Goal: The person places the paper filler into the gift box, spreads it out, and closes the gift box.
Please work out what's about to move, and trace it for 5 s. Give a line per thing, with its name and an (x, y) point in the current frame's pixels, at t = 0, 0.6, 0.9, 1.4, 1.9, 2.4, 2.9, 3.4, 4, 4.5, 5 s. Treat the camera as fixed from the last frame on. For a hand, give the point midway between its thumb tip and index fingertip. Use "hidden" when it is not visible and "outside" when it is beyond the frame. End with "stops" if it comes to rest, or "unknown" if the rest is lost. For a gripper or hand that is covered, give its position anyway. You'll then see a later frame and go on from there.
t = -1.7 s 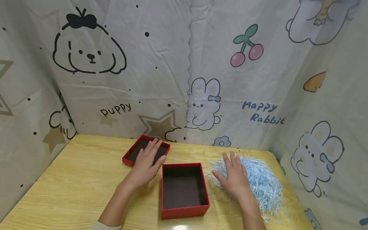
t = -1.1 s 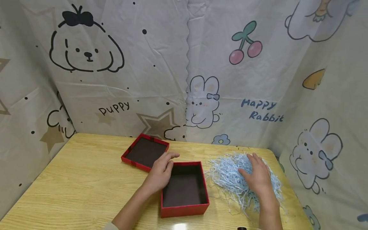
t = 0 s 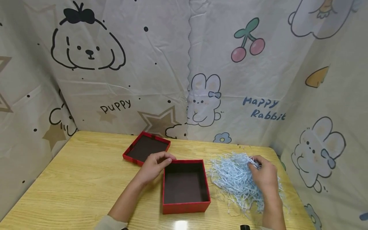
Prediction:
light blue shredded paper filler: (239, 178) (244, 174) (244, 172) (236, 169) (224, 163) (209, 153) (195, 167) (187, 181) (186, 186) stops
right hand: (248, 160) (252, 153) (254, 150) (243, 151) (233, 140) (214, 132) (199, 149) (189, 166) (194, 170) (220, 162) (231, 170)

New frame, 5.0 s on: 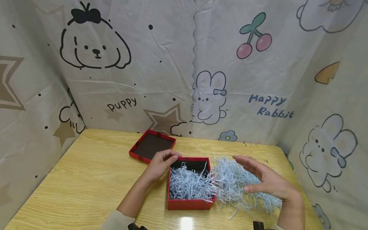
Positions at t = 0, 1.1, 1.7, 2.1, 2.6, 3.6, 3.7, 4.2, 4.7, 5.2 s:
light blue shredded paper filler: (191, 184) (195, 185) (194, 183) (190, 182) (188, 184) (188, 184) (188, 184) (188, 184) (231, 183) (229, 183)
right hand: (236, 169) (218, 182) (215, 166) (198, 164) (189, 172) (240, 160) (235, 163) (221, 174) (229, 171) (229, 170)

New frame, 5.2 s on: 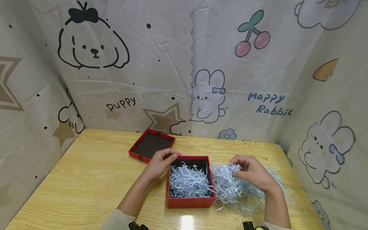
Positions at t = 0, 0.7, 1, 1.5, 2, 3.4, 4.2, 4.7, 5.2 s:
light blue shredded paper filler: (229, 181) (206, 168) (200, 164) (189, 172) (186, 179) (191, 180) (181, 181) (180, 181) (191, 180)
right hand: (228, 168) (215, 155) (209, 148) (194, 154) (185, 167) (204, 161) (177, 178) (178, 177) (209, 164)

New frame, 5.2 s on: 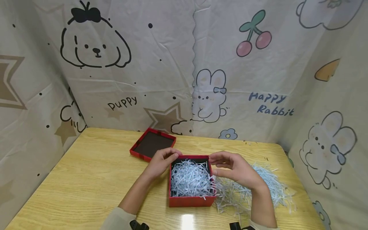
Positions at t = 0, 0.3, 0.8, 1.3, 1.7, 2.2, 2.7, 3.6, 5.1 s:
light blue shredded paper filler: (191, 179) (191, 179) (191, 179) (191, 179) (220, 189) (222, 188) (218, 181) (192, 170) (187, 178)
right hand: (210, 164) (221, 174) (221, 185) (216, 189) (219, 189) (225, 183) (219, 172) (192, 148) (194, 168)

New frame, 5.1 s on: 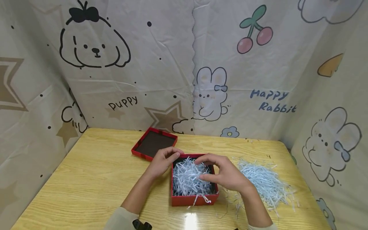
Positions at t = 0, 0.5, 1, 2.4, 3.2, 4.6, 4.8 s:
light blue shredded paper filler: (189, 178) (183, 178) (182, 178) (187, 175) (192, 178) (251, 182) (252, 177)
right hand: (196, 168) (186, 178) (179, 178) (189, 188) (209, 164) (252, 165) (255, 159)

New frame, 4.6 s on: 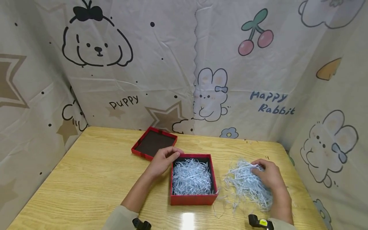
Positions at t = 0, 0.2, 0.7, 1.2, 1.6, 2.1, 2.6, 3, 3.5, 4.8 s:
light blue shredded paper filler: (250, 183) (251, 178) (254, 167) (252, 161) (252, 160) (247, 161) (220, 161) (197, 165) (191, 174) (191, 177)
right hand: (250, 165) (254, 160) (262, 148) (262, 145) (267, 144) (258, 144) (228, 144) (203, 147) (192, 156) (190, 158)

